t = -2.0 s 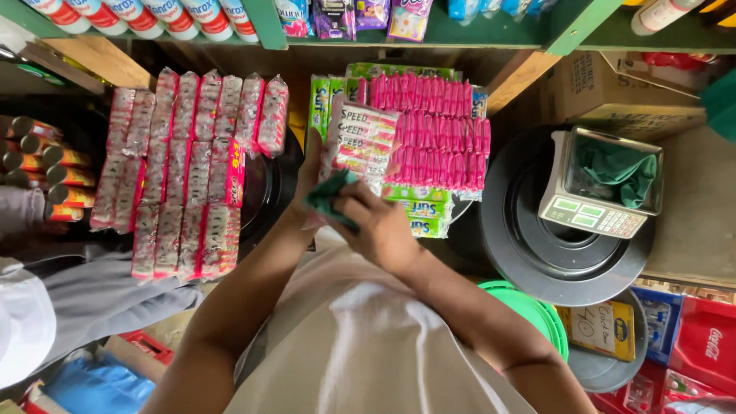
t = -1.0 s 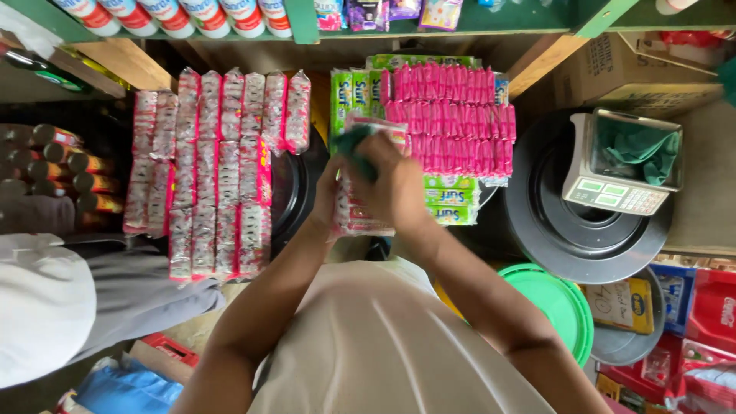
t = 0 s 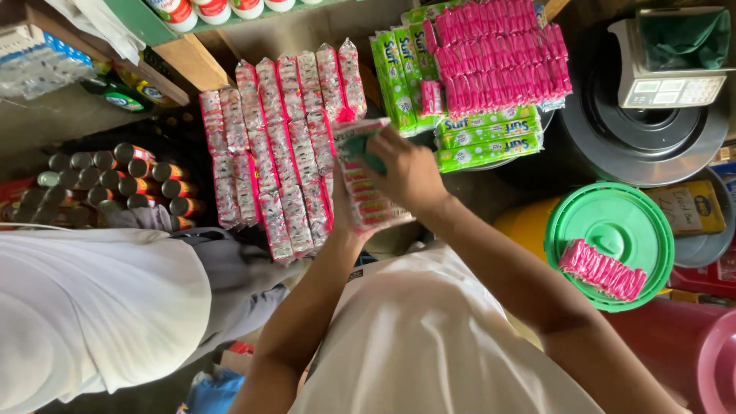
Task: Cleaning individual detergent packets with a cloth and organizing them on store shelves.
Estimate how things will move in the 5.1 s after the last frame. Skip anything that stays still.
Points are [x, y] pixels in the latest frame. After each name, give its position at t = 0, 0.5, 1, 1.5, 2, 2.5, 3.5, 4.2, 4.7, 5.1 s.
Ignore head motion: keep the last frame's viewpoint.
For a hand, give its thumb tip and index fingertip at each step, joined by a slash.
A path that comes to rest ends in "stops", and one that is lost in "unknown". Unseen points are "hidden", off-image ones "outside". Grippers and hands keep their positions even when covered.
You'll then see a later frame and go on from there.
dark green cleaning cloth: [363, 152] [361, 188] [347, 232] [380, 232] [466, 166] [564, 126] [595, 57] [466, 54] [532, 64] [576, 61]
pink Speed detergent multipack: [368, 176] [349, 183] [330, 190] [357, 181] [430, 157] [512, 122] [519, 115] [445, 93] [463, 42] [496, 33]
left hand: [332, 161]/[371, 149] [321, 177]/[352, 163] [318, 186]/[337, 174] [322, 169]/[360, 146] [404, 150]/[432, 125] [496, 120]/[522, 110] [529, 128]/[499, 87] [462, 106]/[446, 66] [446, 32]/[484, 18] [479, 38]/[506, 21]
right hand: [358, 163]/[371, 153] [357, 204]/[368, 192] [351, 257]/[359, 240] [373, 253]/[389, 234] [460, 180]/[475, 174] [558, 139]/[576, 131] [595, 66]/[598, 60] [479, 70]/[480, 57] [547, 29]/[536, 44] [564, 38]/[560, 20]

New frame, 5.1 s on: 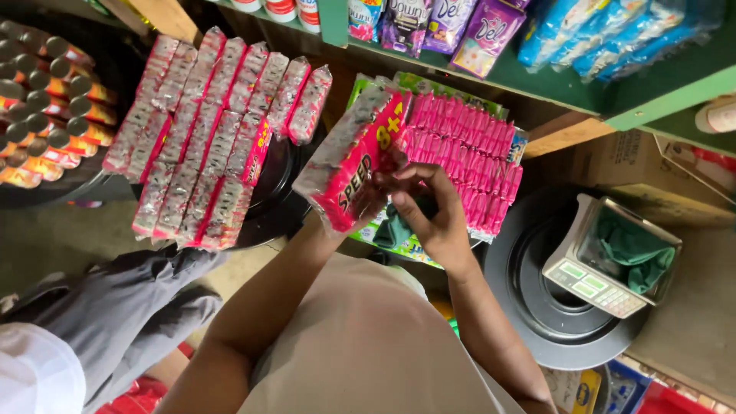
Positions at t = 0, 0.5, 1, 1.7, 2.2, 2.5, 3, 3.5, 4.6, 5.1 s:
dark green cleaning cloth: [398, 224] [355, 211] [306, 173] outside hidden hidden hidden hidden hidden hidden
pink Speed detergent multipack: [354, 153] [329, 127] [255, 76] hidden hidden hidden hidden hidden hidden hidden
left hand: [354, 146]/[389, 143] [329, 127]/[355, 111] [220, 49]/[254, 3] unknown
right hand: [395, 196]/[402, 177] [326, 209]/[368, 142] [281, 161]/[289, 100] unknown

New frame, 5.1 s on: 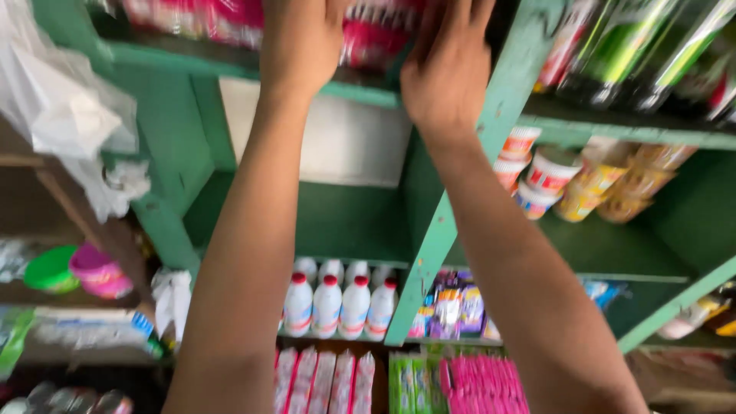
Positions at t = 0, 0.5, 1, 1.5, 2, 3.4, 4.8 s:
dark green cleaning cloth: [399, 64] [393, 261] outside outside outside outside outside
pink Speed detergent multipack: [363, 383] [363, 383] [363, 383] [381, 397] outside outside outside
left hand: outside [316, 268]/[311, 261] outside outside outside outside outside
right hand: [431, 34]/outside [401, 270]/[406, 272] outside outside outside outside outside

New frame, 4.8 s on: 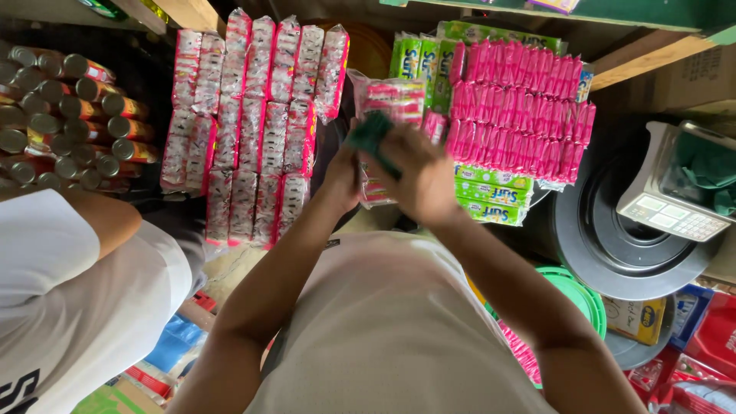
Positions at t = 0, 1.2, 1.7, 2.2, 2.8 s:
dark green cleaning cloth: [373, 139] [389, 132] [445, 85] [412, 123] [428, 118]
pink Speed detergent multipack: [389, 132] [397, 136] [412, 150] [394, 143] [400, 124]
left hand: [353, 126]/[384, 125] [362, 116]/[393, 118] [381, 125]/[405, 120] [361, 123]/[384, 119] [359, 101]/[394, 107]
right hand: [368, 162]/[382, 152] [382, 150]/[397, 141] [428, 82]/[450, 86] [405, 127]/[421, 123] [414, 119]/[438, 122]

